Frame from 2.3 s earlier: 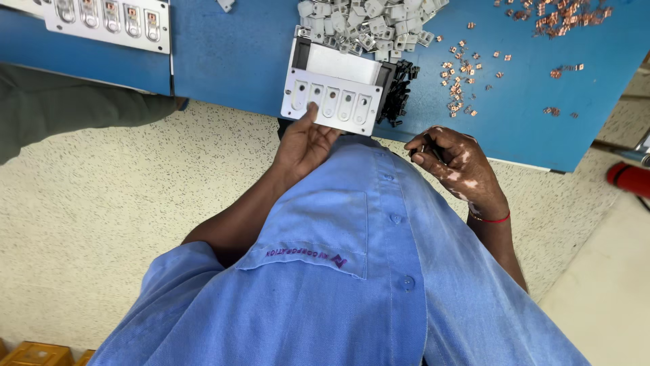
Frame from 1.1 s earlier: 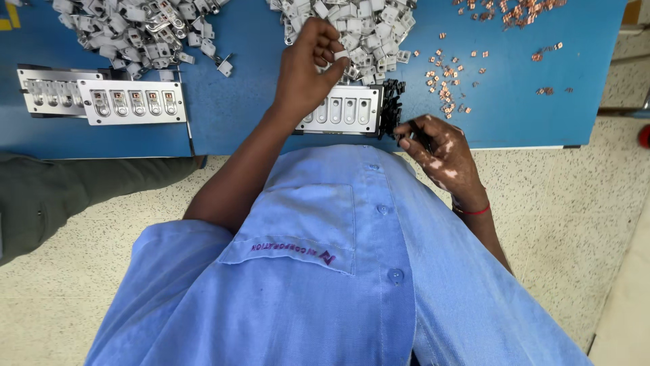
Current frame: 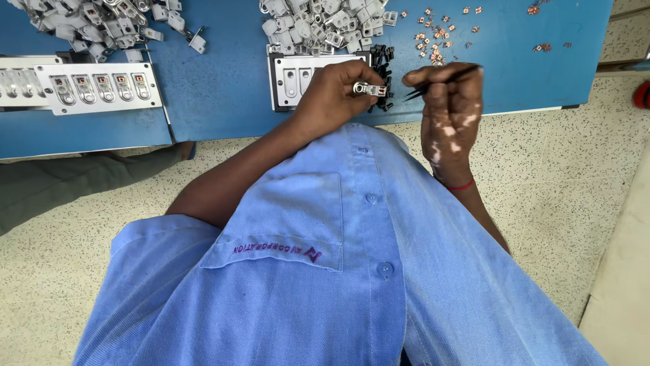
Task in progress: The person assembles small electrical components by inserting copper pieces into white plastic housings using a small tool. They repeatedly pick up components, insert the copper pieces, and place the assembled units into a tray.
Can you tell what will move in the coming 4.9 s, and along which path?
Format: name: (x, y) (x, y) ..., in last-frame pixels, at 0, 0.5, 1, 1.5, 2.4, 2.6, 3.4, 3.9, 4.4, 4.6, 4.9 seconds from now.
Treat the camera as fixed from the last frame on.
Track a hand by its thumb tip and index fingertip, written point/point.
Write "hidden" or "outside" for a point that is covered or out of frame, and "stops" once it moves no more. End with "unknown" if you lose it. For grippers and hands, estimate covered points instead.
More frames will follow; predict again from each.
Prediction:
black tweezers: (439, 83) (436, 86) (436, 89) (424, 86) (404, 87) (427, 83) (495, 72) (467, 86) (490, 106) (517, 98) (465, 92)
white plastic housing: (370, 90) (373, 95) (378, 100) (375, 100) (354, 95) (355, 104) (340, 87) hidden hidden hidden hidden
left hand: (374, 100)/(380, 85) (377, 107)/(382, 92) (382, 110)/(386, 96) (381, 109)/(386, 95) (367, 107)/(374, 92) (357, 115)/(363, 93) (342, 97)/(341, 79) (382, 121)/(379, 123) (399, 128)/(400, 128) (405, 126)/(407, 126) (398, 118)/(397, 104)
right hand: (433, 87)/(435, 80) (427, 88)/(432, 83) (430, 93)/(431, 85) (418, 89)/(417, 80) (395, 97)/(393, 98) (368, 87)/(362, 92) (504, 69)/(482, 74) (456, 88)/(466, 86) (481, 110)/(485, 106) (502, 92)/(504, 98) (433, 88)/(447, 94)

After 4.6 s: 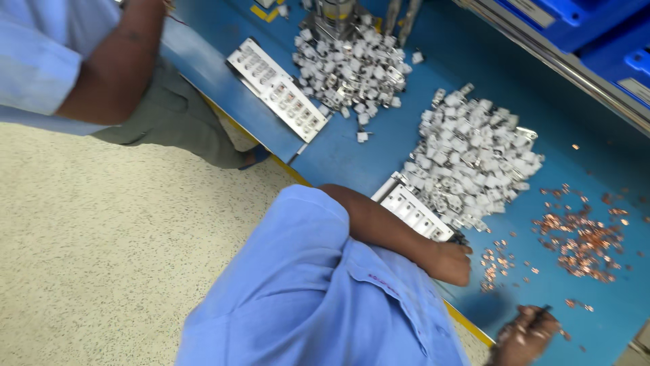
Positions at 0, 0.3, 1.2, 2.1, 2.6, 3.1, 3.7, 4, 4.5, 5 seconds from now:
black tweezers: (537, 318) (537, 284) (378, 96) (368, 111) (352, 86) (358, 97) (356, 95) (364, 101) (369, 107) (371, 110)
small black plastic insert: hidden (467, 244) outside hidden hidden hidden hidden hidden hidden hidden
left hand: (448, 274)/(449, 275) (469, 264)/(475, 256) outside outside outside outside outside outside outside outside
right hand: (530, 306)/(528, 312) (519, 266)/(523, 276) (361, 100)/(365, 103) (359, 115)/(363, 111) (340, 90)/(344, 88) (349, 106)/(350, 101) (346, 102)/(347, 96) (356, 108)/(357, 102) (358, 114)/(360, 109) (358, 109)/(360, 106)

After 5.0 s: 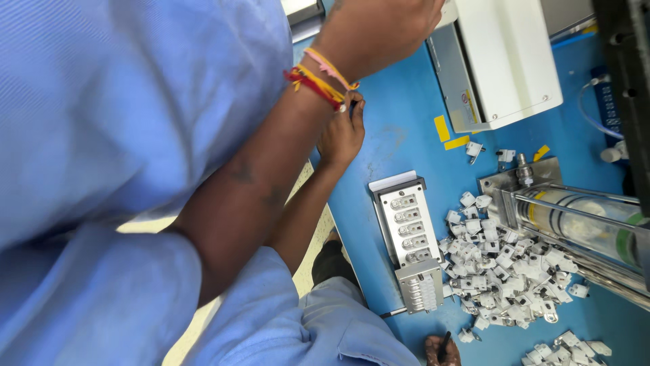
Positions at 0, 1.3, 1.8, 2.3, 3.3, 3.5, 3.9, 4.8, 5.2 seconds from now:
black tweezers: (444, 347) outside outside outside outside outside outside outside outside
left hand: (360, 108)/(357, 104) outside outside outside outside unknown
right hand: (430, 332)/(434, 329) outside outside outside outside outside outside outside outside

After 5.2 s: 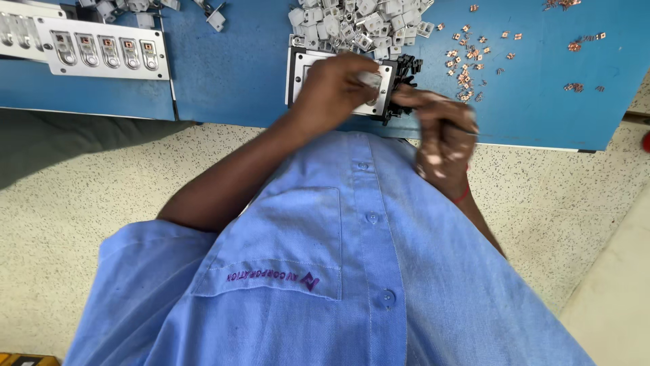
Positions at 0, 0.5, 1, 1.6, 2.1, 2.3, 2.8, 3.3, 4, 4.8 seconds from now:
black tweezers: (447, 114) (489, 122) (465, 101) (483, 116) (483, 109) (468, 100) (443, 100) (444, 112) (449, 104) (466, 97)
white plastic housing: (370, 79) (356, 85) (359, 84) (358, 87) stops
white plastic housing: hidden hidden hidden hidden hidden hidden hidden hidden (379, 79) (394, 94)
small black plastic insert: hidden hidden hidden hidden (448, 93) (422, 80) (407, 90) (417, 105) (422, 92) (411, 95)
left hand: (375, 88)/(382, 65) (360, 96)/(363, 74) (367, 92)/(367, 67) (413, 63)/(416, 60) (442, 98)/(447, 92) (417, 86)/(431, 78) (398, 95)/(404, 85) (352, 33)/(358, 9) (387, 92)/(387, 76) (399, 105)/(411, 87)
right hand: (428, 121)/(424, 119) (483, 125)/(477, 125) (453, 98)/(467, 99) (457, 108)/(471, 117) (453, 101)/(469, 101) (433, 93)/(453, 83) (405, 97)/(428, 81) (415, 108)/(422, 105) (421, 91)/(428, 87) (451, 97)/(453, 96)

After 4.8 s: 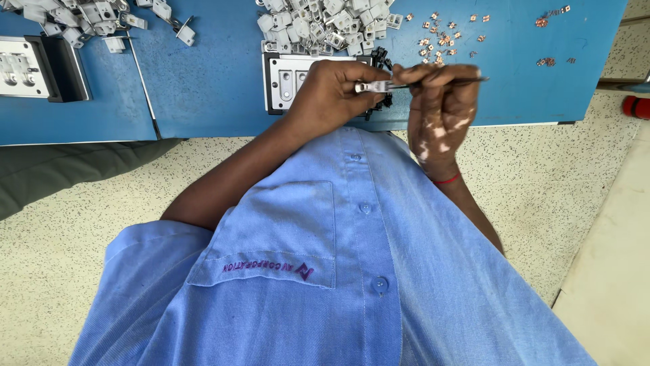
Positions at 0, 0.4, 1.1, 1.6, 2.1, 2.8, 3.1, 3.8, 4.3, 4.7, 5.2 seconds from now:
black tweezers: (437, 82) (433, 107) (449, 86) (445, 94) (464, 108) (435, 107) (429, 102) (425, 103) (432, 97) (408, 104) (449, 88)
white plastic housing: (373, 87) (303, 77) (320, 82) stops
white plastic housing: hidden hidden hidden hidden hidden hidden hidden hidden (347, 70) (374, 90) (382, 90)
small black plastic insert: hidden hidden hidden hidden hidden (396, 95) (392, 96) (401, 91) (407, 87) (385, 92) (394, 93)
left hand: (377, 97)/(387, 79) (310, 87)/(304, 63) (320, 89)/(319, 67) (353, 100)/(356, 80) (402, 91)/(411, 87) (386, 92)/(389, 88) (383, 94)/(387, 89) (271, 43)/(287, 34) (343, 81)/(347, 61) (374, 105)/(379, 87) (377, 102)/(382, 84)
right hand: (423, 84)/(425, 83) (424, 103)/(416, 102) (448, 86)/(453, 82) (439, 92)/(445, 89) (448, 106)/(454, 104) (409, 104)/(415, 100) (394, 102)/(419, 91) (415, 96)/(421, 99) (412, 87)/(414, 83) (384, 91)/(388, 80) (435, 90)/(436, 84)

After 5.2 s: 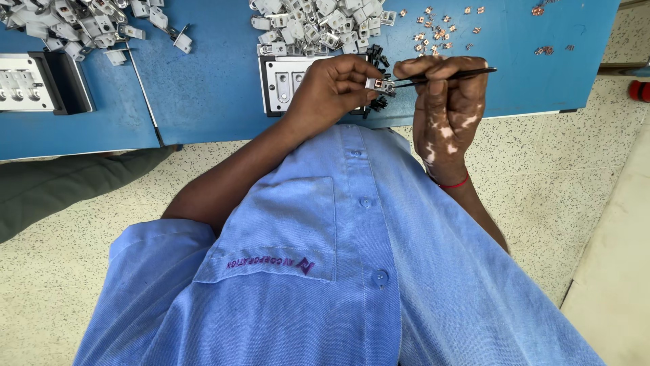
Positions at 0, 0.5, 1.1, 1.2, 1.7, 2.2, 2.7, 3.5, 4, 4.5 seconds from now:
black tweezers: (445, 76) (446, 81) (421, 104) (427, 105) (439, 84) (429, 52) (469, 87) (466, 81) (428, 80) (420, 80)
white plastic housing: (380, 85) (382, 86) (296, 81) (285, 79) (299, 84) stops
small black plastic insert: hidden hidden hidden hidden hidden hidden hidden hidden (397, 71) (385, 79)
left hand: (374, 96)/(379, 78) (376, 96)/(380, 78) (312, 92)/(306, 72) (296, 91)/(290, 67) (304, 91)/(302, 69) (380, 109)/(382, 109) (381, 106)/(380, 105) (402, 94)/(414, 81) (389, 77)/(389, 68) (376, 83)/(374, 81)
right hand: (431, 79)/(432, 73) (433, 85)/(438, 80) (413, 99)/(418, 89) (420, 99)/(416, 95) (430, 79)/(431, 79) (423, 55)/(429, 56) (438, 90)/(450, 89) (430, 86)/(443, 82) (398, 82)/(413, 68) (385, 85)/(404, 63)

